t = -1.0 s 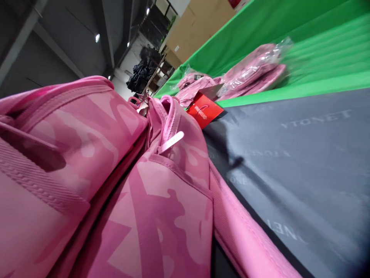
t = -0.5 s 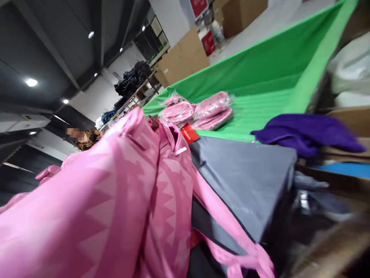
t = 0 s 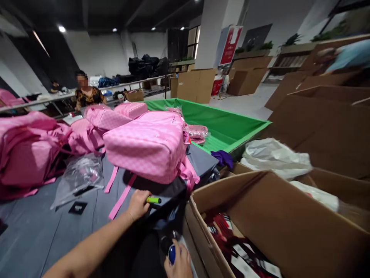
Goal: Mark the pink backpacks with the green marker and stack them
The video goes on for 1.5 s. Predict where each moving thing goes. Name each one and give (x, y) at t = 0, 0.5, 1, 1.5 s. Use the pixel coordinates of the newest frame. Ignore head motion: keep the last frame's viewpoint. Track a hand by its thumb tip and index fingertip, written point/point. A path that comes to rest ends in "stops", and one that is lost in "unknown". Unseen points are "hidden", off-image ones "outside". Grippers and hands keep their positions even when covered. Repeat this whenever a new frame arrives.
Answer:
green marker: (153, 200) (66, 241) outside outside
clear glass tea bottle: (170, 243) outside outside outside
blue and silver bottle lid: (172, 254) outside outside hidden
left hand: (149, 203)/(152, 200) (70, 239)/(69, 226) outside/(13, 245) outside
right hand: (172, 254)/(173, 241) outside/(166, 240) outside/(6, 216) unknown

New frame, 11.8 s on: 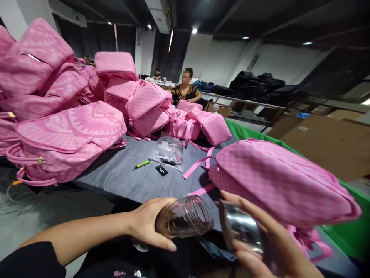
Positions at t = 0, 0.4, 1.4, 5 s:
clear glass tea bottle: (182, 218) (170, 232) (181, 225) hidden
blue and silver bottle lid: (242, 230) (211, 221) (202, 224) hidden
left hand: (175, 259)/(182, 206) (158, 262)/(186, 247) (173, 245)/(182, 221) unknown
right hand: (222, 236)/(223, 199) (208, 236)/(201, 195) (192, 226)/(200, 207) unknown

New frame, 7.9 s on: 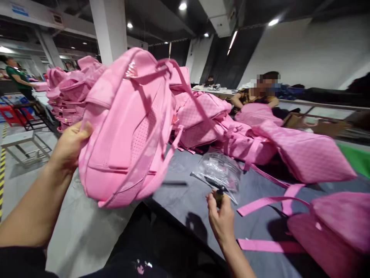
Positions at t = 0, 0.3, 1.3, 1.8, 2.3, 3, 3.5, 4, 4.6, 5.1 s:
green marker: (219, 198) (252, 224) (209, 231) (210, 232) (211, 244) (226, 242) (236, 241) (235, 232) (229, 225) (229, 222)
pink shark-pattern backpack: (127, 130) (170, 209) (169, 205) (170, 202) (171, 199) (179, 199) (181, 198) (182, 195) (185, 193) (186, 190)
left hand: (100, 126)/(101, 129) (141, 184)/(139, 185) (205, 199)/(197, 191) (204, 188)/(197, 181) (206, 196)/(194, 182) (205, 209)/(203, 209) stops
right hand: (211, 195)/(213, 191) (229, 215)/(232, 206) (206, 231)/(214, 228) (206, 231)/(213, 229) (209, 243)/(215, 237) (227, 235)/(220, 222) (240, 237)/(225, 223) (225, 221)/(231, 227) (214, 216)/(220, 219) (214, 214)/(219, 217)

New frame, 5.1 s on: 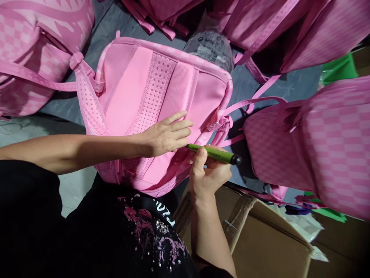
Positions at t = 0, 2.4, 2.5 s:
pink shark-pattern backpack: (157, 114) (165, 175) (171, 193)
left hand: (184, 145)/(181, 141) (190, 176)/(195, 164) (198, 176)/(202, 160)

